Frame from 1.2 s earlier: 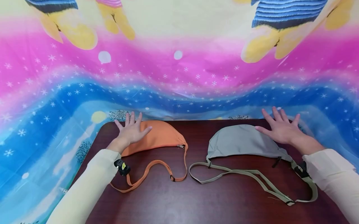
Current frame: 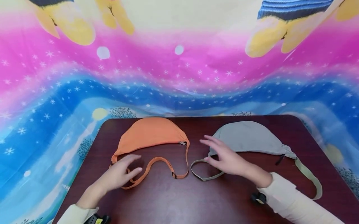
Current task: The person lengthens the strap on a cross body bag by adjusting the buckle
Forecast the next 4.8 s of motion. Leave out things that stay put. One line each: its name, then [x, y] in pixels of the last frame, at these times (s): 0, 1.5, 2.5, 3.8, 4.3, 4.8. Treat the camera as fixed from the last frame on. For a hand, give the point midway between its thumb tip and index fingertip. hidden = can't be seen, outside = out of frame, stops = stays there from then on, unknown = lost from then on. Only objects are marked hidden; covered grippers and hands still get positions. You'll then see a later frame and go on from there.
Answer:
left hand: [143, 163] [157, 166] [150, 168] [140, 166] [134, 162] [138, 164]
right hand: [204, 150] [166, 165] [171, 171] [167, 167] [173, 167] [186, 165]

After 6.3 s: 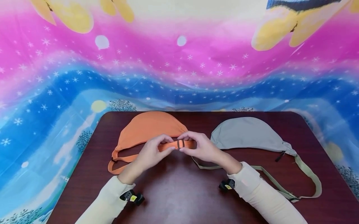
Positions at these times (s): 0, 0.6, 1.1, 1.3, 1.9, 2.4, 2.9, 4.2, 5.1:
right hand: [181, 146] [178, 143] [177, 144] [180, 141] [180, 141] [182, 139] [182, 138] [178, 143] [177, 143]

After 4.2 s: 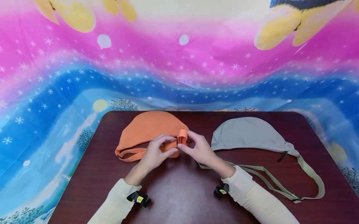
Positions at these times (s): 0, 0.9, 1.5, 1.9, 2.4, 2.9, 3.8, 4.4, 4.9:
left hand: [178, 146] [177, 146] [175, 148] [168, 146] [170, 146] [170, 146] [173, 145] stops
right hand: [180, 143] [178, 143] [181, 143] [180, 141] [175, 145] [173, 144] [174, 145] [177, 140] [177, 144]

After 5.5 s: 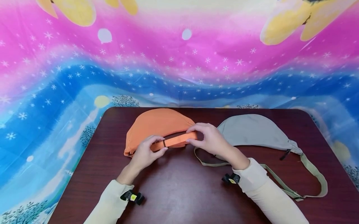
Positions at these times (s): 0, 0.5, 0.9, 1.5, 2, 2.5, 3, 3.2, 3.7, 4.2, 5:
left hand: [167, 145] [167, 145] [167, 145] [169, 145] [169, 144] [170, 145] [163, 146] [158, 148] [142, 149] [148, 151] [158, 149]
right hand: [188, 138] [175, 142] [182, 143] [187, 141] [188, 142] [188, 141] [197, 136] [205, 133] [209, 130] [202, 137] [167, 146]

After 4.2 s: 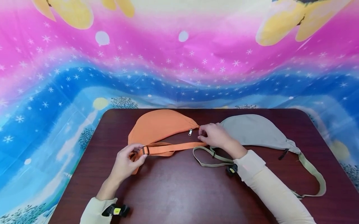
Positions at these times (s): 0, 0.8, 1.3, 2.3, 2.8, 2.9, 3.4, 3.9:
left hand: [146, 153] [156, 150] [159, 150] [159, 152] [157, 152] [157, 152] [155, 150] [159, 151]
right hand: [201, 138] [165, 148] stops

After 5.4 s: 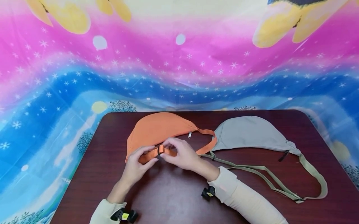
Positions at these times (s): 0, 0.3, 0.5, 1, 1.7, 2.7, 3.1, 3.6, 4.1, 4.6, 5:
left hand: [157, 155] [156, 155] [158, 156] [156, 158] [157, 158] [158, 159] stops
right hand: [163, 152] [163, 152] [161, 156] [163, 155] [162, 156] [160, 158] [160, 158] [161, 162] stops

